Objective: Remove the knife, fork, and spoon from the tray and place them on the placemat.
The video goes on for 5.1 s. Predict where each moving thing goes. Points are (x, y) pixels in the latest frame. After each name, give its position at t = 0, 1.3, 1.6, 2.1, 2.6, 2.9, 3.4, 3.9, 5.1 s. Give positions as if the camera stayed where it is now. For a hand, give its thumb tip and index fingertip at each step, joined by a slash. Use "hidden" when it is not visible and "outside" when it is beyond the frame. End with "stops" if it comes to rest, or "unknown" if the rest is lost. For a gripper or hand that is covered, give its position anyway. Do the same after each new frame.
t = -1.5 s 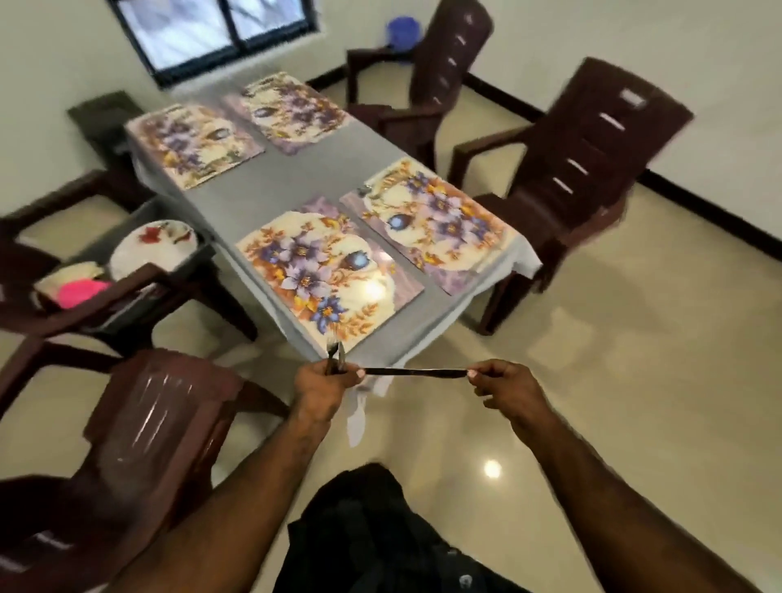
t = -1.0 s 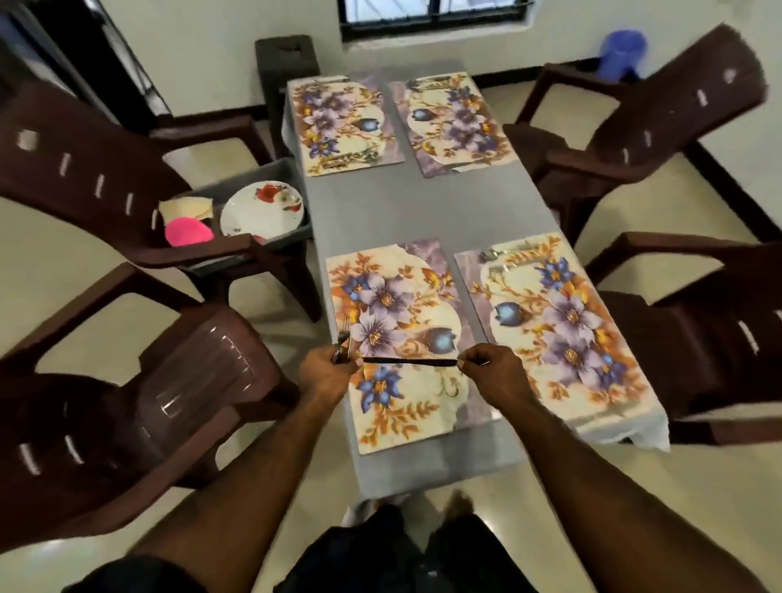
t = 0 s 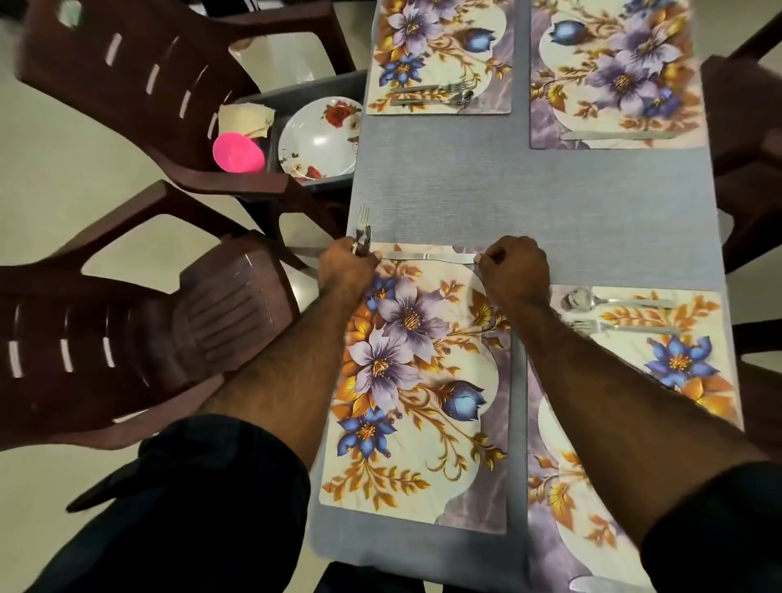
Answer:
steel spoon: (362, 242) (410, 495) (425, 512) (421, 498) (420, 508) (427, 509) stops
steel fork: (363, 229) (335, 494) (344, 515) (344, 497) (343, 498) (389, 515) (417, 498) (417, 499) outside
left hand: (376, 253)/(365, 252) (358, 505)/(355, 506) (368, 502)/(356, 504) (375, 492)/(358, 476) (375, 501)/(357, 483) (374, 494)/(379, 484) (398, 480)/(402, 470) (397, 476)/(399, 471) outside
right hand: (485, 254)/(489, 258) (455, 525)/(453, 510) (473, 515)/(472, 513) (463, 511)/(460, 512) (459, 520)/(462, 522) (447, 487)/(454, 490) (459, 488)/(461, 485) (473, 494)/(479, 497) outside

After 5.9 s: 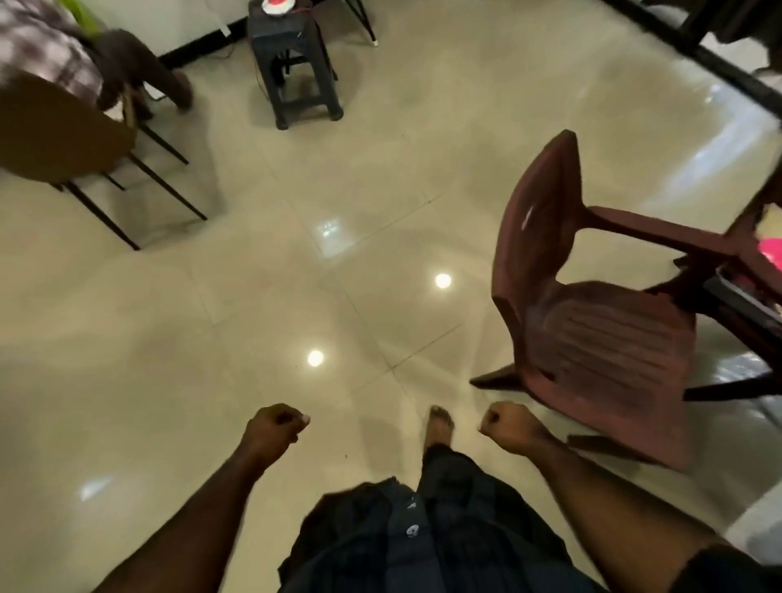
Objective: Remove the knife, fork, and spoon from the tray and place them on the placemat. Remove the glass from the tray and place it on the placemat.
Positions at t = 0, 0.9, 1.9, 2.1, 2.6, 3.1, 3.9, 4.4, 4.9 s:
beige paper napkins: (770, 223) (770, 223) (770, 223) (770, 223) (770, 223) (770, 223) (770, 223) (770, 223) outside
left hand: (307, 422)/(302, 428) (368, 103)/(363, 106) outside outside outside outside outside outside outside
right hand: (482, 429)/(493, 433) (479, 152)/(485, 155) (699, 67)/(698, 66) (728, 61)/(728, 61) outside outside outside outside outside/(779, 223)

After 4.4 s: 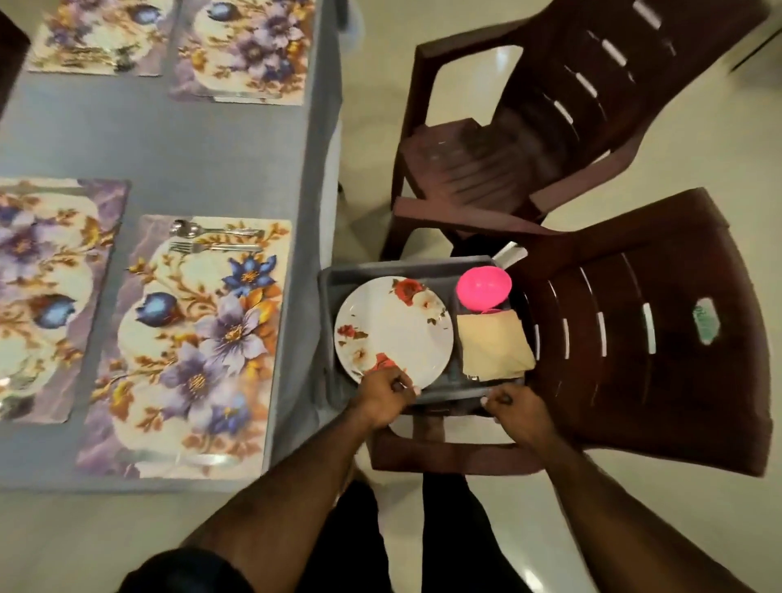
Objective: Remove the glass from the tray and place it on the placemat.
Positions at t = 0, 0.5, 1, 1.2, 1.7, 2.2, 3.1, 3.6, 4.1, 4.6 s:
beige paper napkins: (494, 345) (490, 340) (458, 338) (399, 335) (386, 336) (376, 343) stops
stack of pink bowls: (484, 287) (484, 287) (484, 287) (484, 287) (484, 287) (485, 285) (370, 309) (383, 299) stops
pink bowl: hidden hidden (497, 334) (497, 334) (497, 334) (492, 336) (422, 320) stops
left hand: (420, 394)/(413, 392) (490, 336)/(466, 328) (449, 332)/(438, 327) (390, 331)/(379, 329) (382, 337)/(354, 306) (480, 285)/(457, 290) (363, 319)/(351, 315) (370, 307)/(353, 304) (468, 353)/(458, 336) (469, 344)/(461, 328)
right hand: (479, 403)/(487, 407) (510, 344)/(516, 333) (485, 336)/(491, 324) (433, 348)/(433, 332) (431, 366)/(430, 346) (510, 345)/(523, 325) (439, 328)/(442, 322) (452, 329)/(461, 326) (493, 351)/(495, 333) (495, 346)/(490, 319)

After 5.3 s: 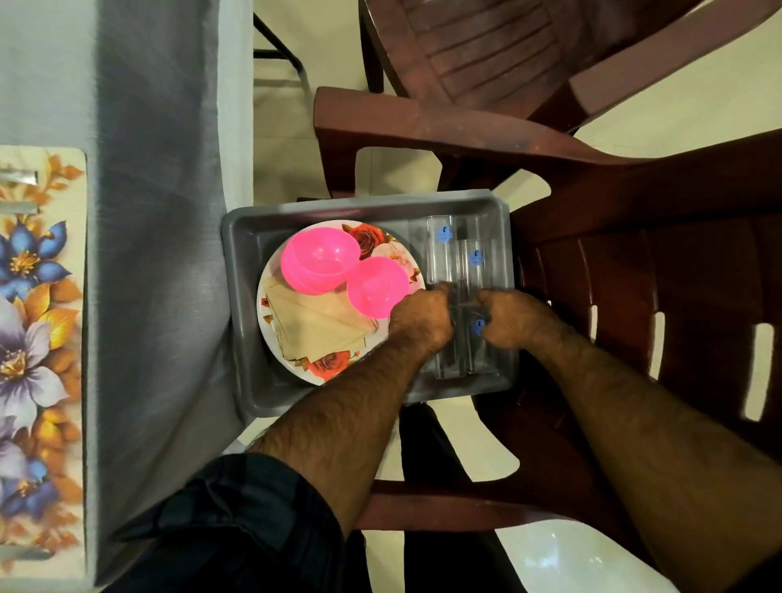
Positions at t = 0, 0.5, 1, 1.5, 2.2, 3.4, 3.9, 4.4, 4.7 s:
clear glass with blue sticker: (448, 341) (451, 343) (450, 348) (425, 344) outside outside outside outside outside
clear glass with blue sticker: (480, 339) (482, 341) (484, 346) (489, 330) outside outside outside outside outside
left hand: (451, 312)/(445, 297) (438, 330)/(435, 318) (439, 330)/(437, 328) (408, 352)/(391, 352) outside outside outside outside outside
right hand: (483, 333)/(474, 304) (485, 314)/(475, 253) (490, 330)/(491, 321) (503, 334)/(518, 321) outside outside outside outside outside

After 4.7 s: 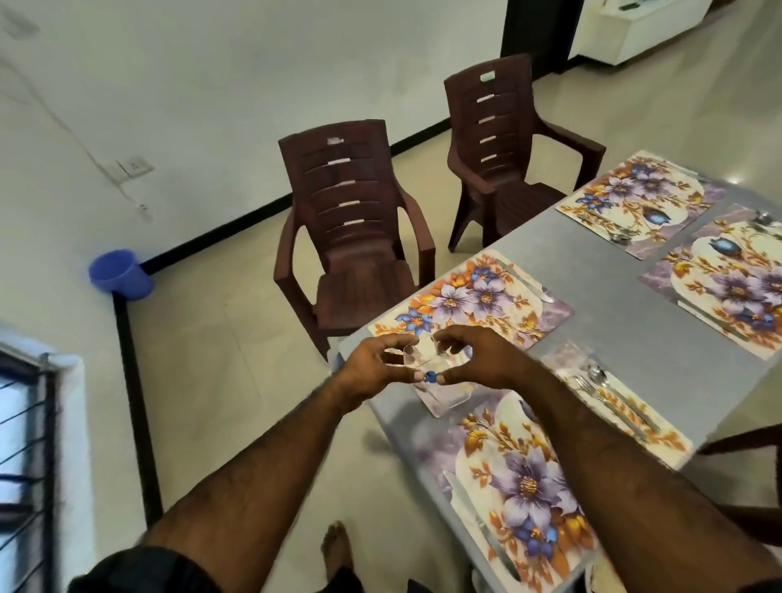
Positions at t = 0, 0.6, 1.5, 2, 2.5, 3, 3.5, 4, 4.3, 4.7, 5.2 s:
clear glass with blue sticker: (440, 379) (376, 313) (465, 389) (437, 389) stops
left hand: (422, 378)/(419, 343) (319, 302)/(317, 291) (417, 331)/(449, 336) (432, 329)/(442, 333) (434, 329)/(447, 333) (439, 313)/(471, 312) (476, 416)/(524, 410) outside outside outside outside
right hand: (439, 380)/(437, 339) (356, 312)/(371, 276) (439, 367)/(485, 376) (422, 358)/(463, 380) (421, 354)/(461, 374) (422, 359)/(475, 392) (442, 468)/(501, 522) outside outside outside outside

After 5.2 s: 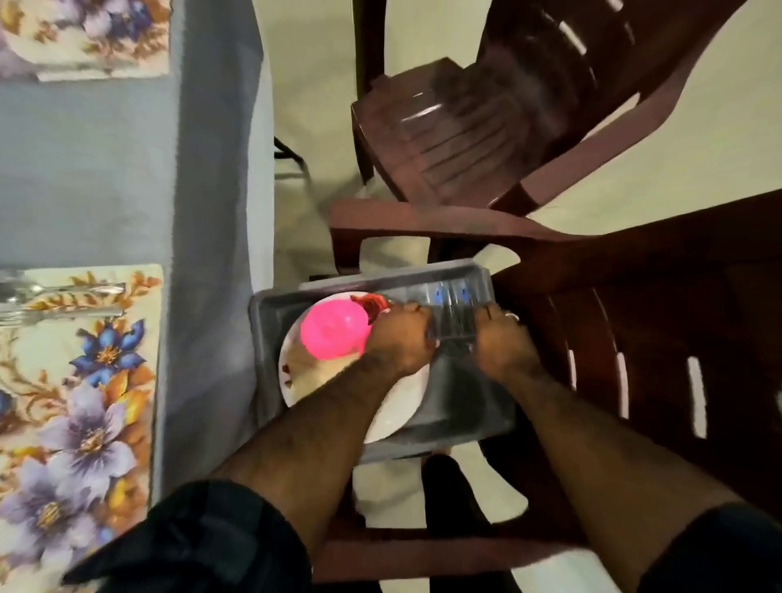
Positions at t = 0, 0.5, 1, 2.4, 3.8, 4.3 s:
clear glass with blue sticker: (441, 309) (435, 314) (453, 332) outside outside outside
clear glass with blue sticker: (466, 307) (459, 314) (483, 344) outside outside outside
left hand: (438, 338)/(433, 317) (439, 323)/(434, 282) (455, 353)/(449, 347) outside outside outside
right hand: (472, 349)/(478, 312) (469, 314)/(464, 279) (494, 361)/(498, 348) outside outside outside

